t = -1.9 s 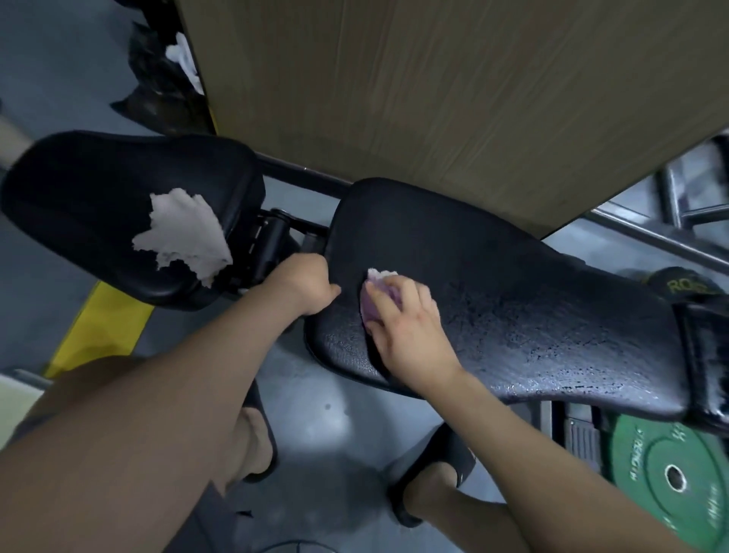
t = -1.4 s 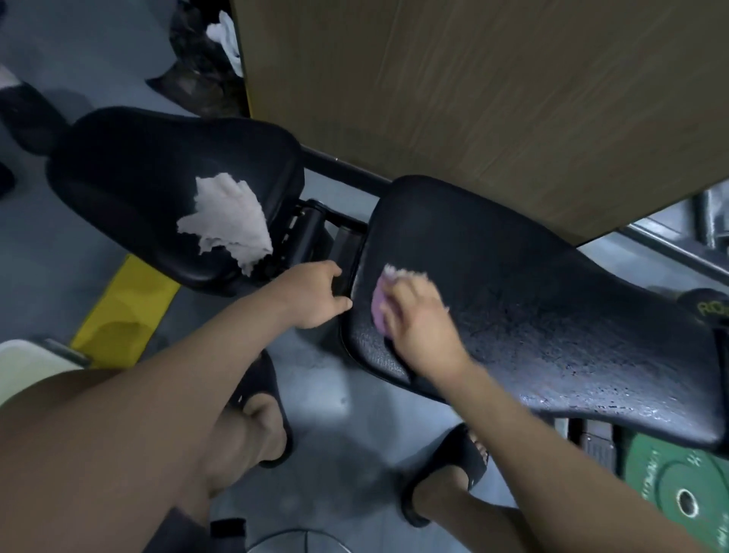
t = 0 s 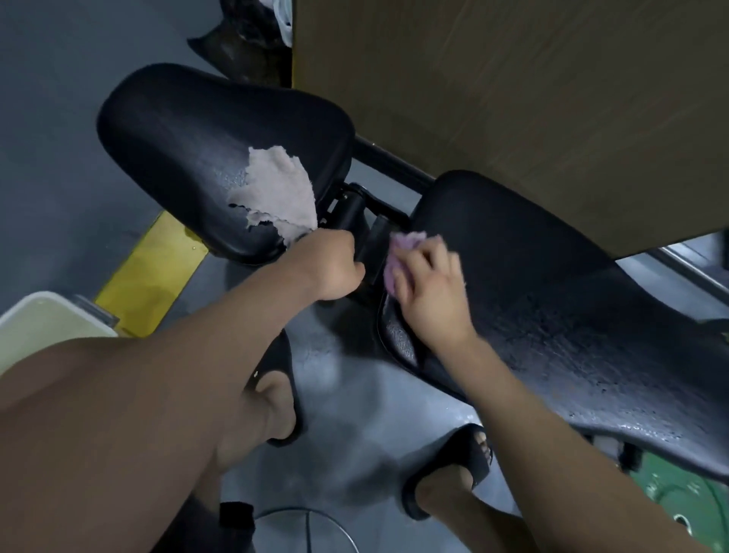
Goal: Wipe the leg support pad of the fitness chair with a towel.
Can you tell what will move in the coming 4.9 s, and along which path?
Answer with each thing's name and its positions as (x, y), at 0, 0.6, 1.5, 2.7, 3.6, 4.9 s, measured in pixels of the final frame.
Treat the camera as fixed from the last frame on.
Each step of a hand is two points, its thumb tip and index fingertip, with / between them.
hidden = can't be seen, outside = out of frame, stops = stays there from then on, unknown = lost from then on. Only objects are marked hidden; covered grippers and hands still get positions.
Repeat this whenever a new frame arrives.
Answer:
small purple and white towel: (401, 254) (432, 282) (439, 203) (444, 182) (395, 299) (442, 375)
left hand: (357, 257)/(346, 257) (444, 302)/(406, 255) (444, 209)/(437, 200) (448, 186)/(437, 188) (400, 321)/(386, 283) (375, 304)/(383, 298)
right hand: (402, 266)/(403, 242) (481, 351)/(482, 350) (469, 317)/(471, 315) (472, 318)/(475, 311) (468, 323)/(470, 319) (446, 399)/(444, 394)

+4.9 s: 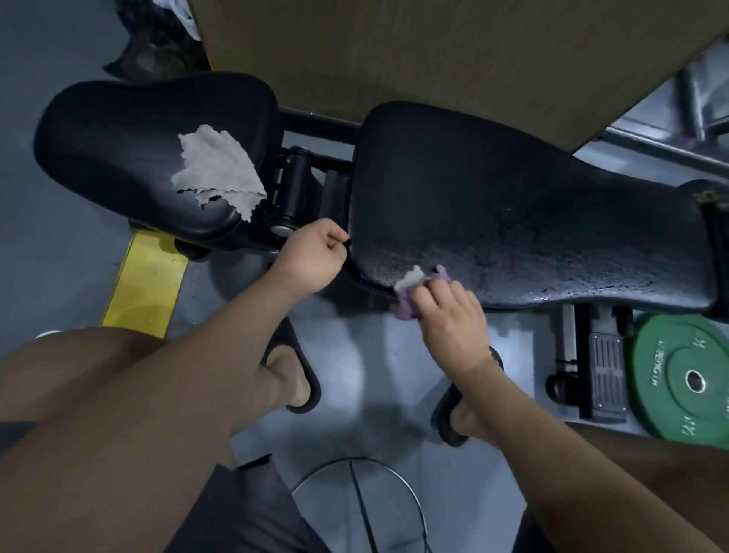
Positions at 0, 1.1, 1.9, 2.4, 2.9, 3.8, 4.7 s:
small purple and white towel: (417, 287) (388, 265) (475, 269) (508, 282) (425, 298) (498, 310) (523, 302)
left hand: (337, 242)/(345, 236) (352, 254)/(353, 232) (371, 263)/(361, 220) (369, 264)/(377, 226) (398, 262)/(400, 231) (435, 272)/(426, 241) (439, 270)/(437, 225)
right hand: (427, 306)/(423, 302) (385, 283)/(382, 249) (475, 277)/(474, 245) (514, 290)/(515, 275) (430, 299)/(435, 305) (497, 307)/(493, 315) (542, 296)/(545, 304)

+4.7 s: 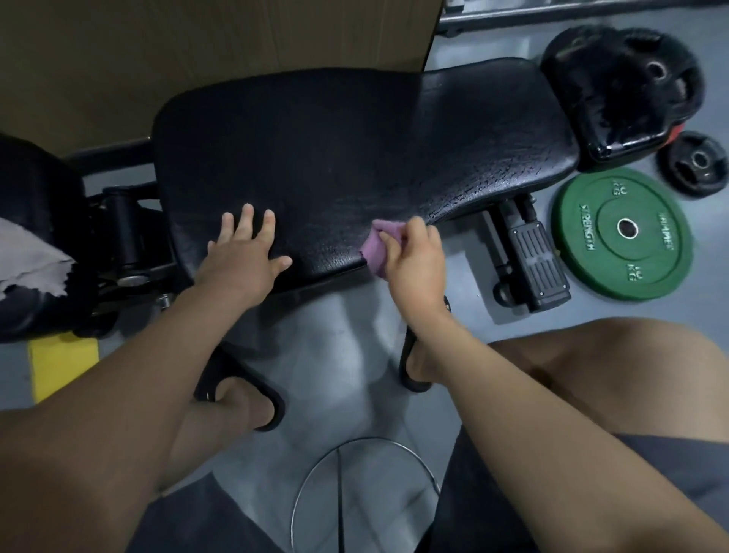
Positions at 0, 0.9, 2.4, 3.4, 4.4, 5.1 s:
small purple and white towel: (380, 244) (389, 221) (251, 225) (173, 236) (334, 150) (317, 181)
left hand: (286, 251)/(266, 207) (276, 257)/(235, 205) (218, 272)/(182, 214) (102, 250)/(117, 235) (281, 181)/(272, 168) (278, 184)/(270, 170)
right hand: (393, 231)/(403, 235) (396, 204)/(413, 202) (243, 204)/(263, 209) (160, 220)/(180, 217) (331, 133)/(348, 145) (314, 179)/(322, 182)

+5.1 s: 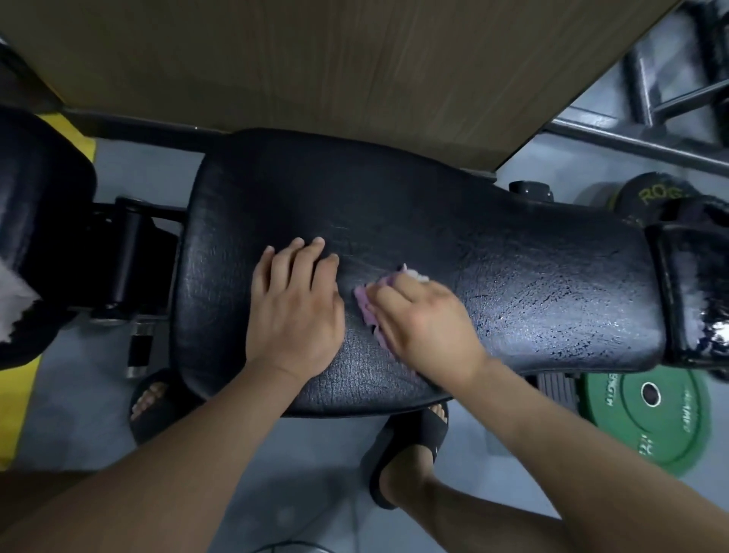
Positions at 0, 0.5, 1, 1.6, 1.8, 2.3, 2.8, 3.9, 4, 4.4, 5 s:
small purple and white towel: (376, 299) (349, 227) (309, 226) (342, 201) (468, 195) (513, 212) (494, 217) (461, 268) (471, 271) (494, 296) (444, 333)
left hand: (329, 286)/(323, 259) (268, 277)/(275, 247) (232, 282)/(231, 249) (305, 270)/(307, 242) (375, 268)/(373, 241) (384, 274)/(374, 242) stops
right hand: (374, 297)/(381, 301) (349, 209)/(362, 225) (309, 209)/(326, 227) (350, 192)/(357, 192) (481, 164)/(489, 174) (540, 183)/(542, 196) (512, 191)/(515, 200) (469, 259)/(473, 247) (484, 256)/(488, 257) (508, 275)/(513, 281) (438, 340)/(433, 327)

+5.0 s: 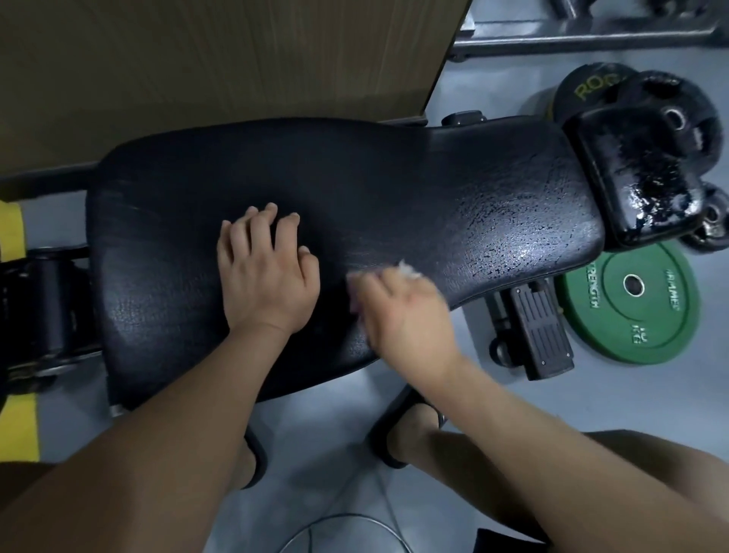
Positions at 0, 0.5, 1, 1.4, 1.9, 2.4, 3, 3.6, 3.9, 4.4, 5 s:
small purple and white towel: (371, 286) (375, 316) (381, 318) (365, 284) (374, 312) (360, 278) (307, 307) (286, 278) (259, 194) (285, 148) (173, 146)
left hand: (296, 247)/(284, 217) (296, 248)/(284, 217) (296, 249)/(285, 220) (299, 250)/(288, 222) (367, 293)/(368, 301) (318, 253)/(322, 272) (305, 287)/(299, 293) (217, 241)/(212, 226) (182, 220)/(173, 205) (187, 180)/(193, 174) (167, 266)/(97, 182)
right hand: (367, 294)/(359, 284) (368, 311)/(366, 309) (377, 314)/(376, 309) (368, 288)/(370, 291) (400, 318)/(393, 282) (409, 257)/(418, 269) (349, 311)/(340, 258) (308, 302)/(295, 264) (271, 220)/(259, 180) (296, 141)/(295, 113) (168, 110)/(195, 134)

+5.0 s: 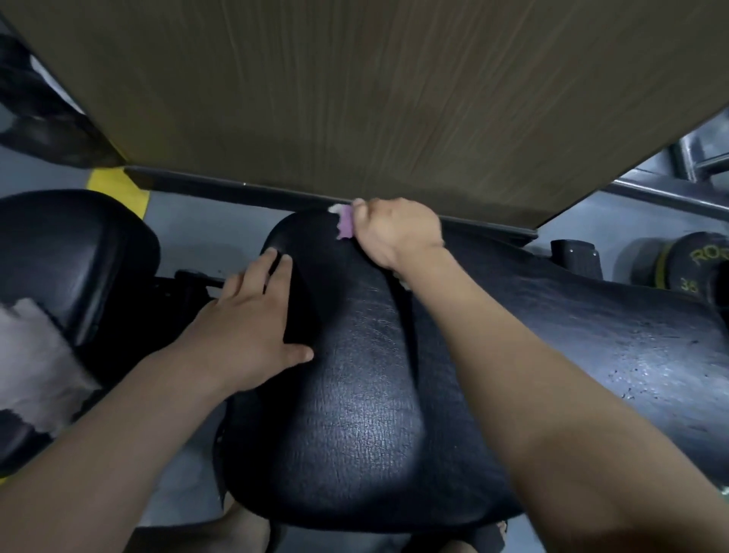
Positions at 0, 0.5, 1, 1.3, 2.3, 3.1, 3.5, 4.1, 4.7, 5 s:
small purple and white towel: (347, 223) (410, 233) (296, 224) (250, 330) (413, 245) (506, 272) (560, 286) (547, 282) (602, 308) (607, 272)
left hand: (316, 346)/(285, 246) (309, 346)/(274, 253) (209, 288)/(196, 284) (197, 286)/(190, 266) (378, 284)/(368, 259) (438, 299)/(420, 267) (437, 296)/(419, 264) (441, 297)/(418, 264) (541, 346)/(528, 308) (545, 367)/(532, 323)
right hand: (363, 197)/(366, 216) (422, 209)/(428, 237) (299, 197)/(316, 220) (237, 304)/(264, 292) (415, 263)/(420, 226) (513, 243)/(509, 259) (560, 259)/(559, 284) (542, 249)/(540, 281) (591, 282)/(571, 276) (619, 246)/(614, 254)

